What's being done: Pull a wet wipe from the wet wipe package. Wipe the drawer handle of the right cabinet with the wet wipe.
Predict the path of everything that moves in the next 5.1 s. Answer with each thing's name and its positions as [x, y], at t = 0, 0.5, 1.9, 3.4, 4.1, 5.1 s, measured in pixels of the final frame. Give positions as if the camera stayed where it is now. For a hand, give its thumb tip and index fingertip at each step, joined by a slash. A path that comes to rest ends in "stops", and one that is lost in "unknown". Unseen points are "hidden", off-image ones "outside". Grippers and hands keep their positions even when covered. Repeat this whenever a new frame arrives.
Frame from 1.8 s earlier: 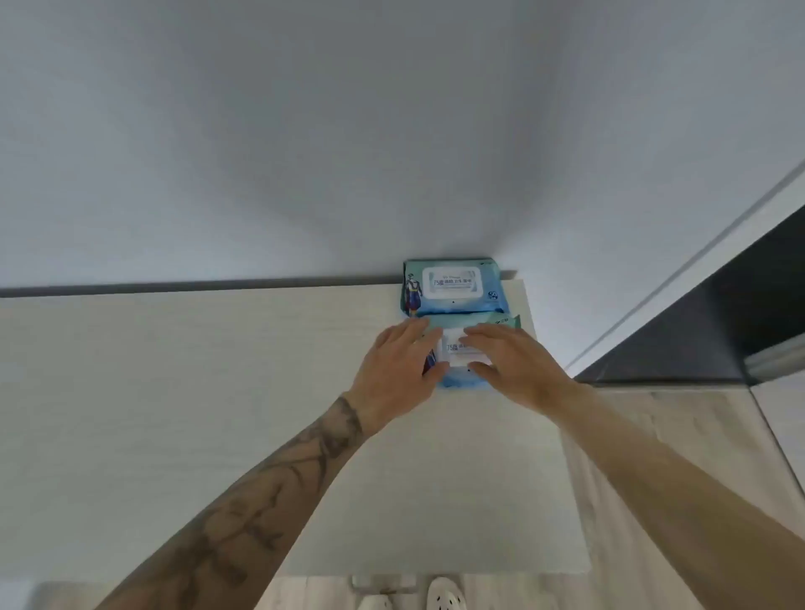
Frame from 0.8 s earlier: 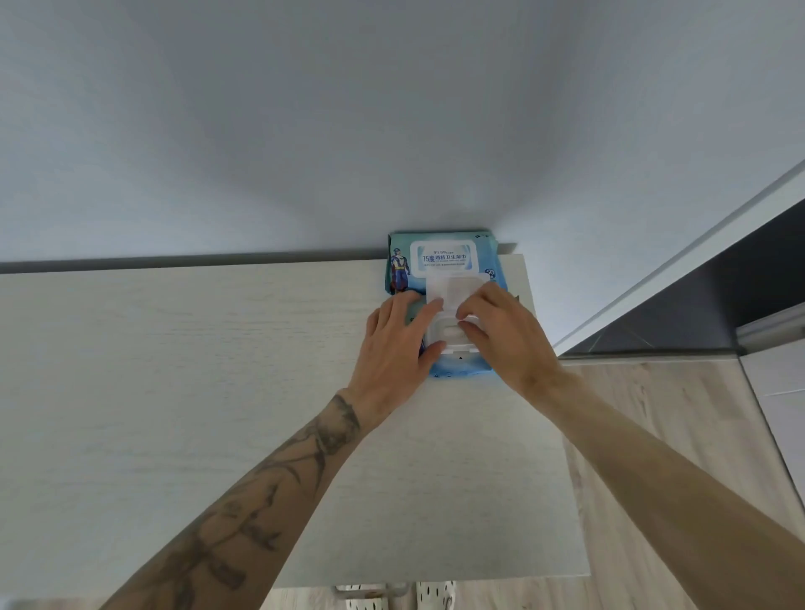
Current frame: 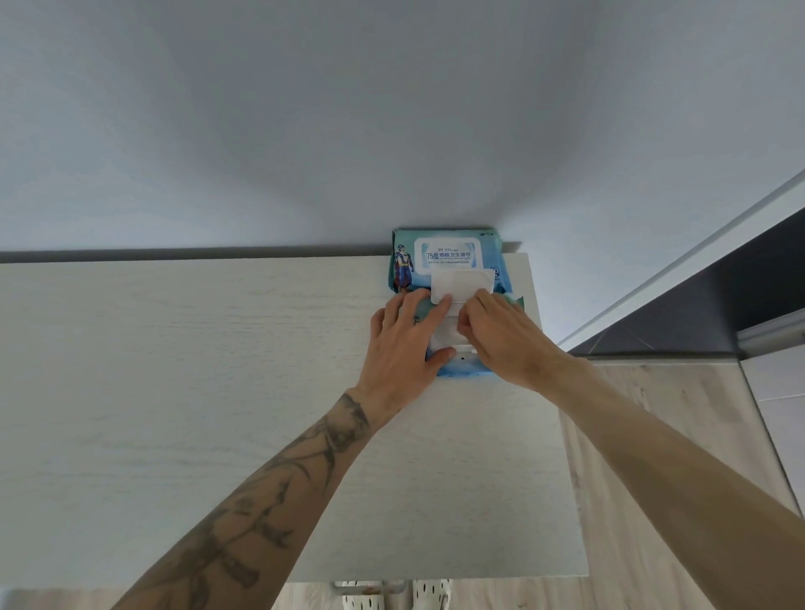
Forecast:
white wet wipe: hidden [461, 332] [476, 323] outside outside [383, 604]
left hand: [453, 347]/[441, 291] [453, 345]/[441, 289] [434, 351]/[426, 322] [266, 591]/[264, 541] [270, 557]/[268, 528] [269, 554]/[266, 527]
right hand: [464, 326]/[467, 324] [456, 330]/[459, 325] [479, 313]/[488, 319] outside [396, 597]/[396, 587] [383, 591]/[379, 589]

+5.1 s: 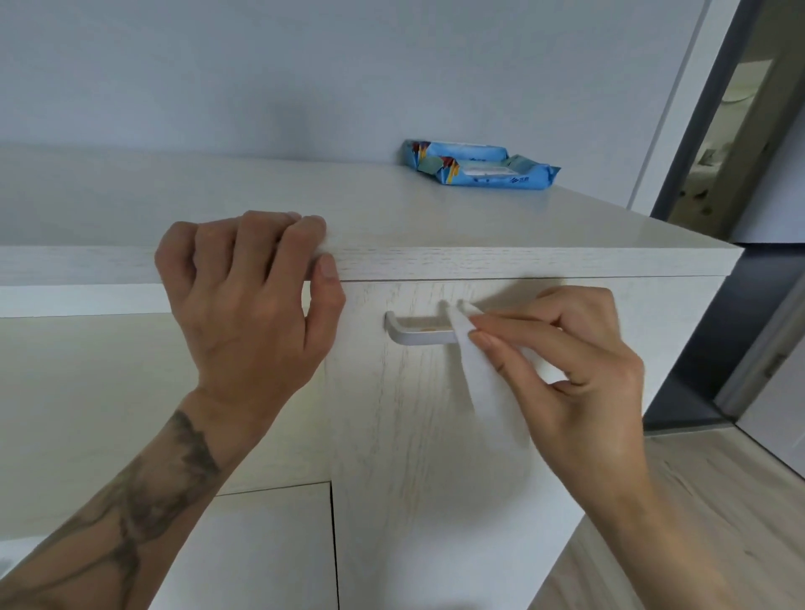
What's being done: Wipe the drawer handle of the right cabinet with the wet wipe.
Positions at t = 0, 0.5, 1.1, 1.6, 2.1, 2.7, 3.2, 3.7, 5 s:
white wet wipe: [491, 377] [497, 384] [481, 389] [488, 372] [413, 384] [410, 359] [408, 354] [412, 372] [485, 371]
right hand: [488, 335]/[481, 320] [496, 334]/[493, 317] [479, 325]/[471, 317] [492, 337]/[488, 322] [413, 333]/[405, 323] [395, 319]/[397, 331] [395, 314]/[397, 326] [416, 316]/[411, 310] [499, 340]/[499, 323]

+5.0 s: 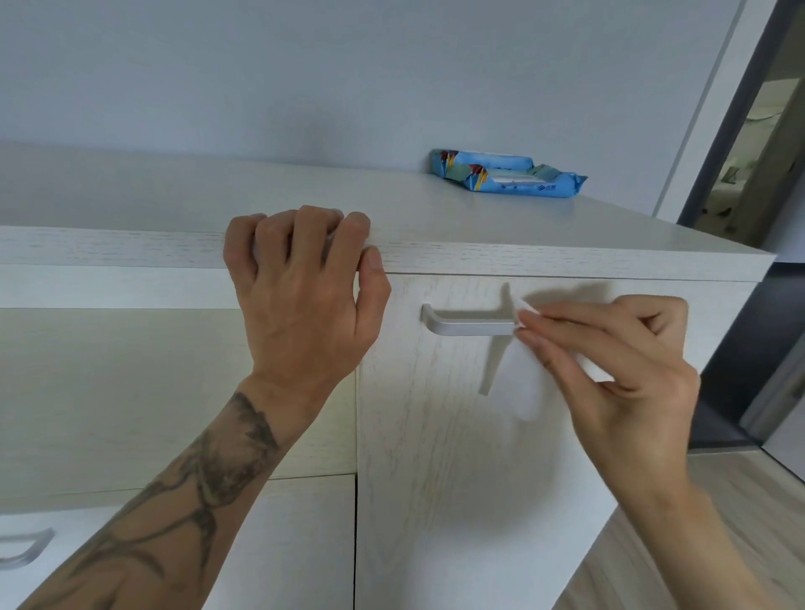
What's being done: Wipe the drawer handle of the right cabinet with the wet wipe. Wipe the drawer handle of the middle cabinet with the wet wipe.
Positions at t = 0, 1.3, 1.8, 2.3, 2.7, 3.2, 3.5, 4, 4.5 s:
white wet wipe: [518, 365] [521, 360] [413, 359] [403, 348] [472, 357] [269, 492] [84, 579] [2, 580] outside
left hand: [353, 235]/[340, 225] [351, 236]/[340, 225] [351, 236]/[338, 225] [353, 237]/[337, 227] [363, 244]/[343, 214] [101, 418]/[101, 346] outside outside outside
right hand: [533, 335]/[534, 319] [558, 346]/[567, 313] [457, 330]/[450, 319] [442, 322]/[435, 320] [508, 329]/[500, 321] [304, 460]/[300, 451] [118, 550]/[113, 548] [23, 563]/[10, 553] [18, 571]/[15, 548]

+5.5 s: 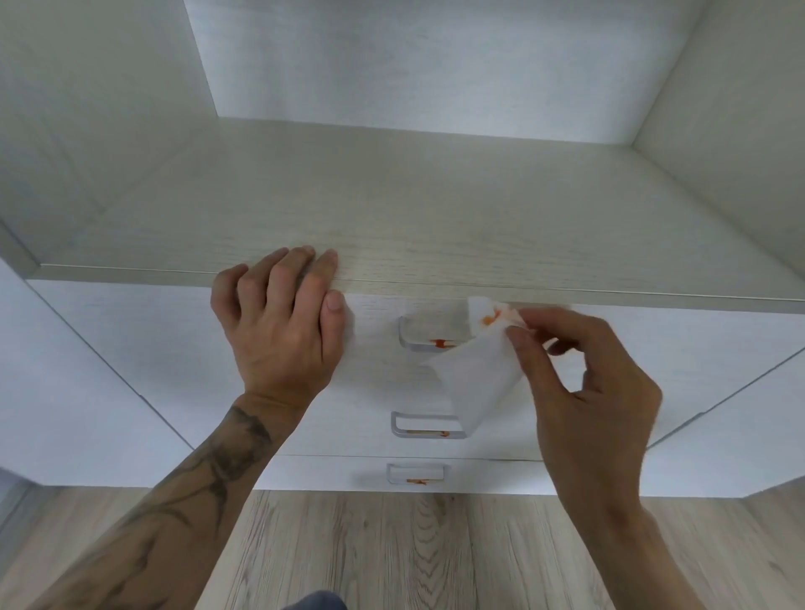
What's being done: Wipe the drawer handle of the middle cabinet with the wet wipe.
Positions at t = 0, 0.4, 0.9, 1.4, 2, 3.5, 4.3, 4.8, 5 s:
white wet wipe: [479, 358] [426, 351] [416, 354] [412, 347] [412, 348] [495, 344] [492, 345] [386, 331] [393, 327]
right hand: [513, 334]/[519, 322] [442, 353]/[444, 338] [432, 346]/[437, 337] [402, 326]/[406, 334] [407, 325]/[405, 341] [516, 352]/[512, 336] [514, 358]/[515, 332] [401, 338]/[402, 328] [403, 327]/[400, 325]

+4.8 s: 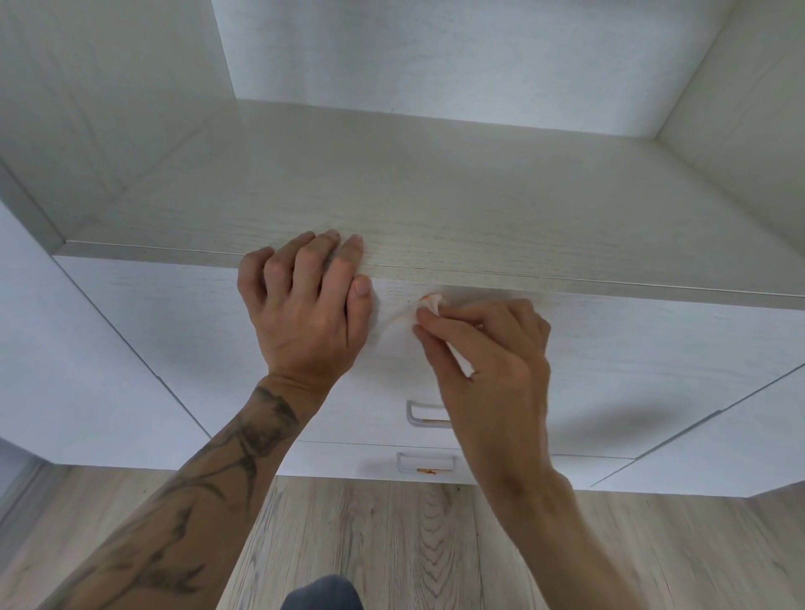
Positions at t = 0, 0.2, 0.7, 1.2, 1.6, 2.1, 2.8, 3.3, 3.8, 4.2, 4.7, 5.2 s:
white wet wipe: [413, 317] [420, 314] [427, 327] [527, 330] [515, 346] [412, 309] [524, 387] [465, 417] [451, 417] [429, 420] [421, 414] [442, 415]
left hand: [346, 267]/[338, 234] [346, 268]/[338, 234] [345, 269]/[339, 238] [348, 269]/[339, 235] [348, 269]/[339, 238] [346, 267]/[340, 236] [343, 288]/[332, 236] [358, 357]/[350, 318] [366, 363]/[357, 323] [368, 361]/[358, 323] [372, 379]/[353, 346] [374, 405]/[343, 367]
right hand: [428, 325]/[429, 315] [430, 314]/[427, 312] [448, 334]/[449, 321] [555, 338]/[553, 320] [538, 355]/[535, 338] [426, 305]/[422, 300] [543, 399]/[541, 385] [474, 436]/[478, 408] [463, 428]/[465, 415] [439, 423]/[442, 413] [420, 424]/[422, 416] [448, 428]/[451, 419]

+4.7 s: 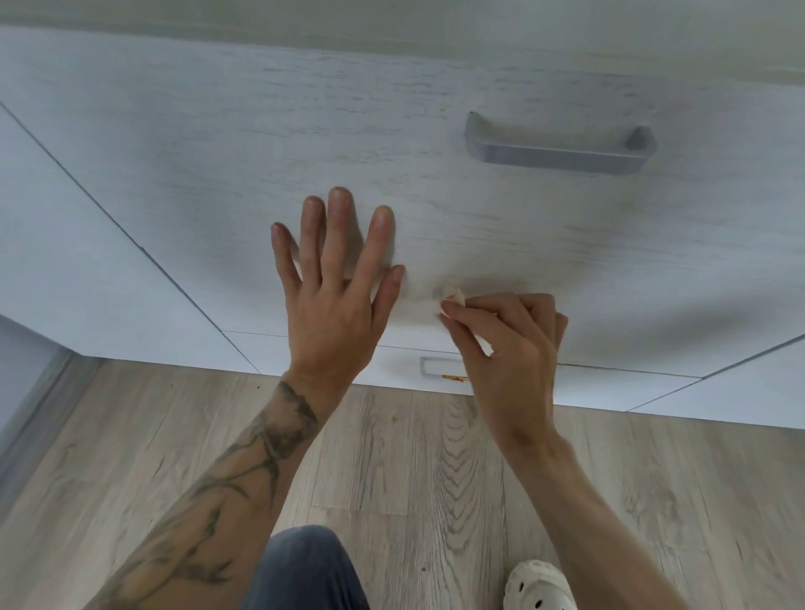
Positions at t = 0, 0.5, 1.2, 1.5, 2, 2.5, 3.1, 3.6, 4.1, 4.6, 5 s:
white wet wipe: [453, 304] [479, 307] [434, 305] [432, 303] [438, 303] [437, 304] [521, 305] [448, 296] [460, 300] [530, 308] [494, 306]
left hand: [393, 261]/[368, 204] [396, 295]/[358, 242] [376, 296]/[355, 246] stops
right hand: [451, 315]/[454, 306] [485, 322]/[489, 312] [445, 310]/[450, 308] [437, 303]/[441, 308] [442, 308]/[448, 308] [443, 310]/[451, 311] [511, 329]/[524, 310] [457, 316]/[458, 307] [476, 320]/[476, 308] [535, 335]/[531, 316] [490, 332]/[499, 310]

